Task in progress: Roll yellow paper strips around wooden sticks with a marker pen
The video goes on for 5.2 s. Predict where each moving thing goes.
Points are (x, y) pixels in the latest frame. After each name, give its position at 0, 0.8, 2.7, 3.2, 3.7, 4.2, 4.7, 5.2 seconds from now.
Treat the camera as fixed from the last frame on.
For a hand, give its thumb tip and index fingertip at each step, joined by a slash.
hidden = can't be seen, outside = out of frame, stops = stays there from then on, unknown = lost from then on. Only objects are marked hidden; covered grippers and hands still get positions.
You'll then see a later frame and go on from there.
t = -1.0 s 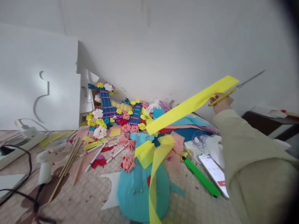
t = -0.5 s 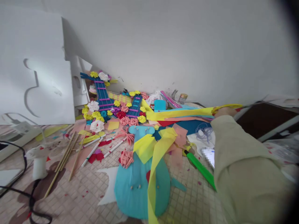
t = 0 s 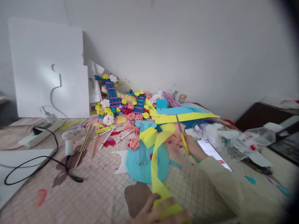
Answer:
yellow-handled scissors: (183, 137) (184, 129) (185, 144) stops
long yellow paper strip: (156, 177) (144, 183) (113, 188) (110, 198) (104, 219) stops
wooden stick: (81, 151) (81, 151) (81, 151) (81, 151) (81, 151) (86, 140) (97, 168) (140, 190)
left hand: outside outside (46, 198)/(56, 190) unknown
right hand: (177, 135)/(176, 134) (178, 133)/(179, 129) (175, 163)/(176, 164) (168, 176)/(167, 171) (180, 185)/(179, 182) stops

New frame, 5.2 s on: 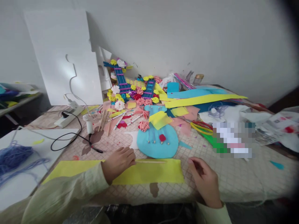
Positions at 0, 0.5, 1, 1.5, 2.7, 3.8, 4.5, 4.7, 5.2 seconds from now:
long yellow paper strip: (119, 174) (119, 174) (119, 174) (119, 174) (119, 174) (107, 165) (109, 158) (108, 160) (106, 161)
wooden stick: (149, 162) (160, 166) (155, 166) (155, 166) (155, 166) (155, 166) (156, 161) (159, 164) (155, 165)
light blue paper guitar: (157, 136) (157, 136) (157, 136) (158, 134) (154, 120) (152, 120) stops
left hand: (137, 162)/(132, 163) (148, 167)/(143, 165) (140, 155)/(139, 157) (143, 151)/(141, 154) (140, 130)/(138, 127) (123, 155)/(124, 158) (132, 176)/(137, 174) (128, 176)/(134, 174) (126, 178)/(131, 173)
right hand: (190, 162)/(189, 161) (180, 164)/(179, 158) (177, 153)/(175, 154) (179, 148)/(177, 150) (172, 126)/(172, 127) (174, 154)/(172, 150) (176, 160)/(174, 162) (183, 164)/(181, 166) (180, 163)/(178, 166)

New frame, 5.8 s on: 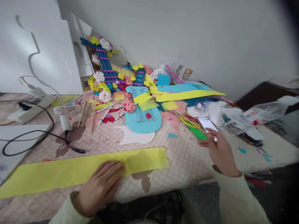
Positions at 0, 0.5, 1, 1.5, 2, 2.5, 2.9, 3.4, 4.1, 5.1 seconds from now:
long yellow paper strip: (86, 169) (85, 170) (86, 167) (88, 167) (91, 165) (93, 164) (92, 164) (93, 168) stops
wooden stick: (195, 134) (148, 141) (150, 142) (150, 148) (150, 149) (150, 149) (150, 149) (147, 150) stops
white marker with green tip: (104, 116) (104, 116) (104, 116) (104, 116) (104, 116) (104, 116) (104, 116) (104, 115) (107, 119) (197, 148)
left hand: (119, 179)/(127, 170) (122, 177)/(129, 166) (160, 183)/(163, 163) (160, 178)/(162, 160) (145, 162)/(150, 156) (137, 153)/(140, 151) (135, 155)/(139, 151) (105, 122)/(101, 120) (100, 129)/(98, 132) (105, 131)/(103, 142)
right hand: (205, 134)/(201, 132) (166, 141)/(164, 145) (171, 143)/(167, 145) (169, 145)/(166, 146) (171, 146)/(167, 144) (168, 146)/(166, 146) (170, 146)/(168, 145) (175, 148)/(174, 143) (175, 150)/(171, 149) (193, 141)/(186, 147)

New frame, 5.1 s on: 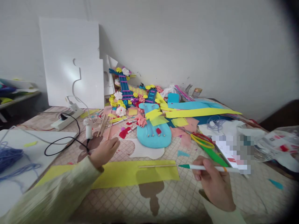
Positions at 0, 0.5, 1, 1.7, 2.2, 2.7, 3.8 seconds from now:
white marker with green tip: (208, 168) (210, 164) (202, 159) (173, 145) (172, 154) (172, 152) (172, 150)
left hand: (121, 142)/(118, 152) (133, 152)/(131, 154) (151, 166)/(153, 168) (151, 166)/(152, 169) (152, 165)/(154, 166) stops
right hand: (204, 161)/(196, 166) (203, 159)/(198, 155) (194, 155)/(192, 154) (165, 147)/(166, 149) (162, 158)/(163, 162) (164, 155)/(164, 156) (163, 155)/(164, 157)

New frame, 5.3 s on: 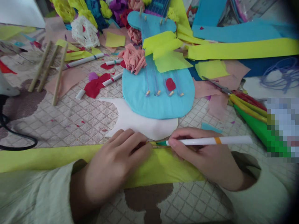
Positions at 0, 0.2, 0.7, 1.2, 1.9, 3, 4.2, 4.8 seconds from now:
wooden stick: (160, 147) (160, 146) (161, 146) (162, 147) (165, 149) (165, 151) (166, 154) (167, 155)
white marker with green tip: (203, 141) (204, 141) (225, 146) (216, 159) (217, 160) hidden (235, 167) (248, 181)
left hand: (148, 155)/(152, 151) (147, 155)/(152, 152) (147, 155)/(152, 150) (148, 154)/(154, 150) (147, 158)/(153, 154) (146, 161)/(154, 155) (148, 162)/(155, 159) (148, 162)/(156, 160)
right hand: (170, 141)/(170, 144) (170, 140)/(170, 143) (180, 143)/(181, 147) (175, 158)/(177, 164) (186, 156)/(186, 158) unknown

